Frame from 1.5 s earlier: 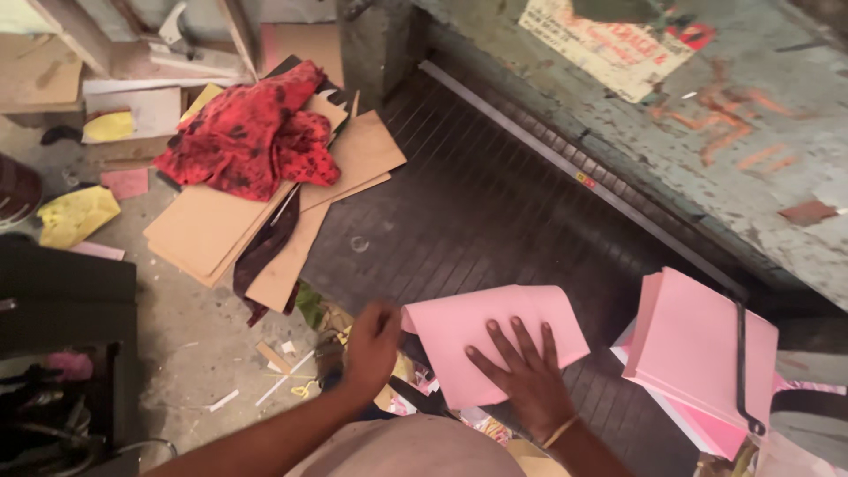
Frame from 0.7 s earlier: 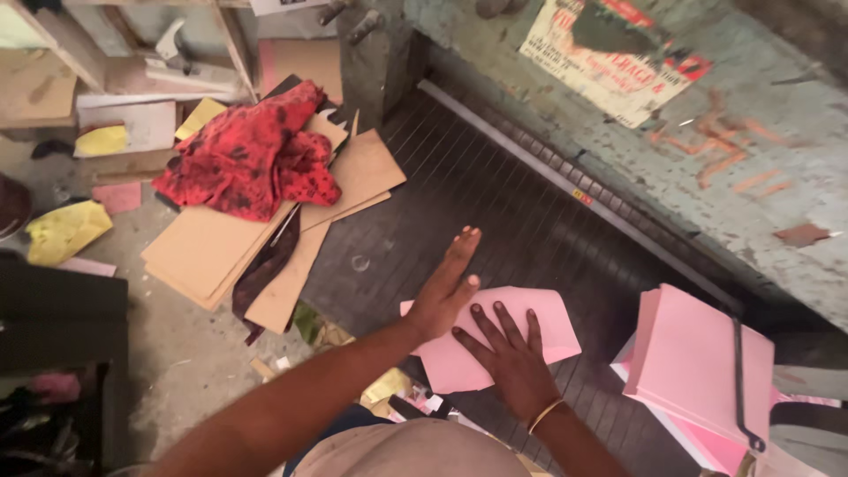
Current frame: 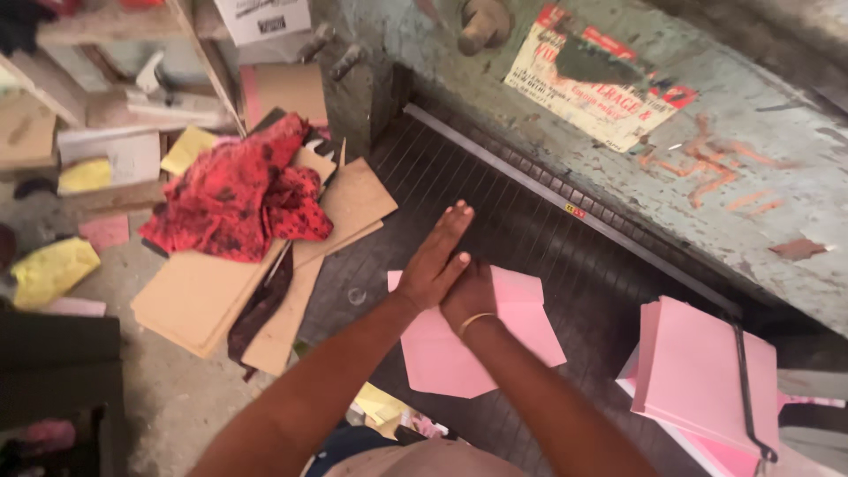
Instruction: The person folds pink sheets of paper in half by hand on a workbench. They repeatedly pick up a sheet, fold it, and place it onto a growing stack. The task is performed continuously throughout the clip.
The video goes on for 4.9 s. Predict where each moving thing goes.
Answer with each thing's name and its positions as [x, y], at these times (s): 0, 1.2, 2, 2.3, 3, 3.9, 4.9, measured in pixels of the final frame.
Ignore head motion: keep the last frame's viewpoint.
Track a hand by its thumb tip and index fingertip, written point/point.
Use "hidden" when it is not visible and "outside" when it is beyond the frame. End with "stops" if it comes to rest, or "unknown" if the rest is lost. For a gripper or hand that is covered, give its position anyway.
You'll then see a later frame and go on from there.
stack of pink paper sheets: [477, 331] [489, 325] [486, 332] [489, 362] [498, 373] [506, 406] [491, 347]
left hand: [464, 253]/[467, 213] [481, 325]/[473, 285] [450, 367]/[451, 372] [452, 356]/[451, 372] [454, 360]/[462, 375] [475, 333]/[472, 293] [485, 270]/[487, 229]
right hand: [440, 276]/[445, 252] [525, 346]/[523, 293] [553, 334]/[541, 328] [534, 343]/[543, 335] [534, 350]/[535, 332] [491, 460]/[476, 416] [482, 344]/[462, 309]

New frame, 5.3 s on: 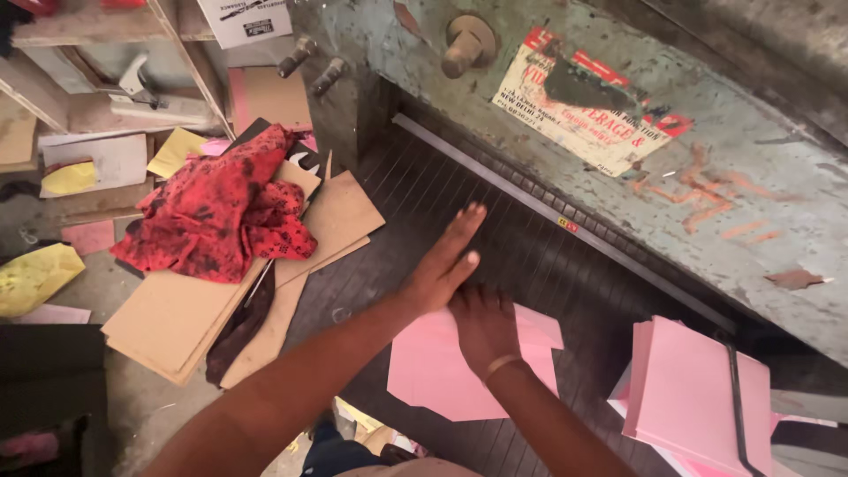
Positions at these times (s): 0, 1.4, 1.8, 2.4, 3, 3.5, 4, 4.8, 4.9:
stack of pink paper sheets: [470, 360] [572, 404] [522, 363] [493, 340] [491, 345] [491, 346] [486, 335] [348, 288] [370, 285]
green-handled screwdriver: [262, 274] [262, 274] [262, 274] [262, 274] [282, 264] [293, 269] [321, 258] [300, 283] [322, 280]
left hand: [474, 252]/[476, 211] [458, 372]/[472, 333] [447, 345]/[441, 326] [280, 293]/[278, 297] [294, 289]/[283, 283] [298, 286]/[280, 281] [278, 298]/[271, 301] [271, 342]/[262, 347] [282, 338]/[263, 339]
right hand: [463, 313]/[457, 290] [596, 379]/[599, 351] [551, 362]/[560, 345] [529, 367]/[530, 347] [527, 373]/[528, 355] [528, 371]/[524, 353] [529, 365]/[527, 345] [427, 297]/[438, 277] [474, 326]/[482, 310]

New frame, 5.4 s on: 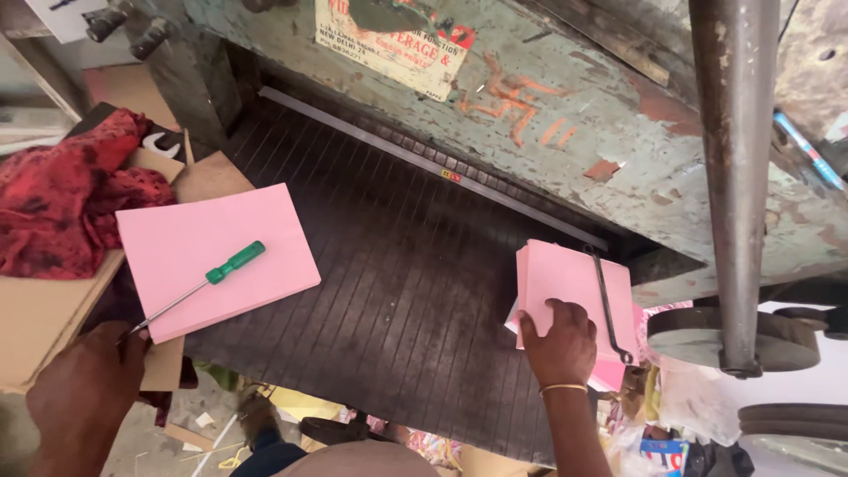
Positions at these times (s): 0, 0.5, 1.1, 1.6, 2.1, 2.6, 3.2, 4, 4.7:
stack of pink paper sheets: [576, 294] [573, 295] [600, 306] [584, 322] [421, 355] [459, 340] [442, 321] [453, 290] [398, 347]
green-handled screwdriver: [205, 284] [156, 260] [168, 271] stops
left hand: [136, 337]/[121, 337] [131, 329]/[104, 335] [506, 325]/[504, 330] [522, 324]/[525, 309] [339, 356]/[348, 338] [374, 368]/[365, 315] [387, 322]/[374, 311] [374, 318]/[371, 290] [356, 349]/[351, 317]
right hand: [525, 314]/[551, 301] [526, 307]/[543, 301] [542, 312]/[552, 300] [602, 338]/[609, 325] [474, 342]/[470, 337] [491, 367]/[484, 351] [461, 340]/[469, 325] [479, 341]/[482, 323] [420, 351]/[413, 298]

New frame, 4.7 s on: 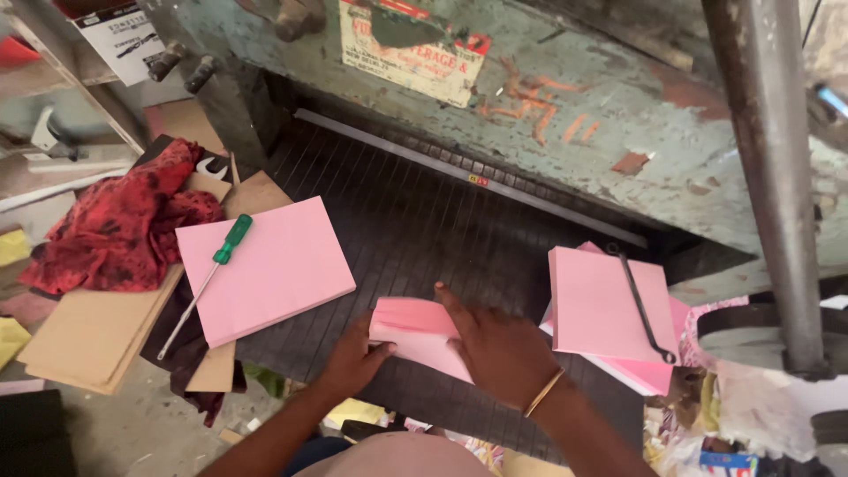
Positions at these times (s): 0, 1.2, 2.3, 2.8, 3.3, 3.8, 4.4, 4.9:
stack of pink paper sheets: [427, 334] [462, 317] [471, 353] [450, 353] [472, 381] [475, 372] [480, 327] [463, 327]
left hand: [393, 344]/[387, 313] [410, 338]/[408, 322] [438, 345]/[438, 365] [452, 358]/[462, 357] [374, 337]/[378, 332] [450, 305]/[454, 262] [458, 260]/[463, 222] [466, 247]/[481, 217]
right hand: [453, 343]/[445, 291] [479, 341]/[482, 328] [484, 312]/[492, 299] [462, 346]/[439, 307] [467, 413]/[428, 375] [455, 413]/[429, 353] [453, 323]/[444, 285] [450, 289]/[464, 269]

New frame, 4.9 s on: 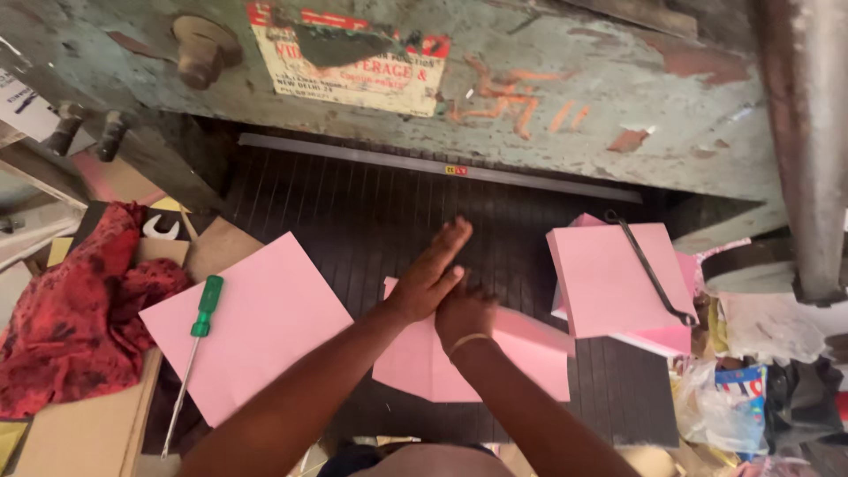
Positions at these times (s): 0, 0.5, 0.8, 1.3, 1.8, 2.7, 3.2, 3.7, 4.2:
stack of pink paper sheets: [474, 351] [475, 365] [465, 352] [428, 366] [409, 430] [408, 391] [419, 377] [430, 386] [495, 344]
left hand: [461, 271]/[470, 234] [393, 281]/[404, 299] [393, 316]/[397, 318] [416, 341]/[429, 320] [417, 466]/[432, 444] [447, 405]/[462, 354] [445, 368]/[449, 319] [432, 342]/[430, 320] [439, 347]/[401, 318]
right hand: [450, 307]/[459, 282] [489, 315]/[479, 306] [494, 325]/[493, 318] [493, 413]/[496, 375] [457, 396]/[462, 344] [451, 337]/[446, 298] [443, 304]/[435, 272] [441, 329]/[429, 300] [557, 377]/[545, 330]

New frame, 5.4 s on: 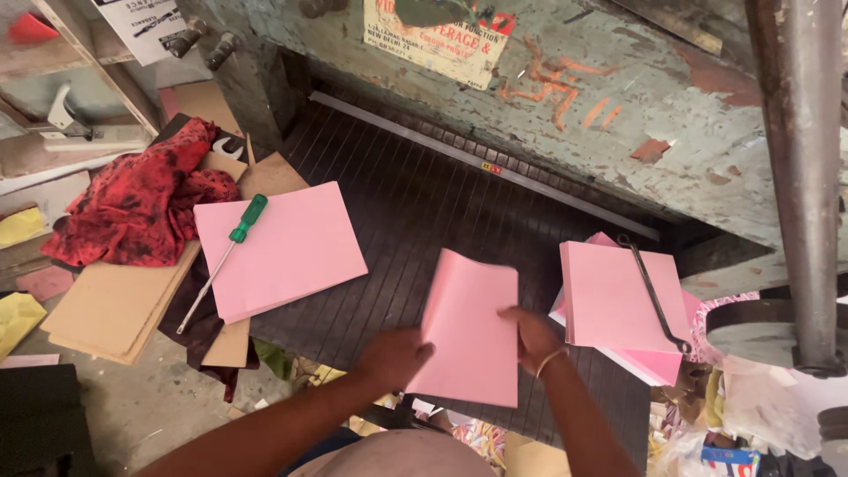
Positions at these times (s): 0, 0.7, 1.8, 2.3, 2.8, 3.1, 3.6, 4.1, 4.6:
stack of pink paper sheets: [470, 331] [483, 342] [472, 354] [464, 323] [461, 316] [454, 313] [499, 257] [457, 279] [456, 295]
left hand: [432, 347]/[420, 344] [443, 330]/[439, 330] [436, 300]/[440, 260] [443, 274]/[454, 237] [450, 235]/[463, 200] [462, 236]/[466, 227] [445, 267]/[447, 249] [436, 281]/[450, 239] [409, 327]/[416, 336]
right hand: [495, 306]/[487, 313] [485, 301]/[486, 299] [468, 388]/[428, 352] [439, 332]/[423, 297] [447, 286]/[447, 260] [447, 278]/[438, 270] [520, 289]/[523, 264] [473, 278]/[474, 214] [518, 290]/[510, 282]

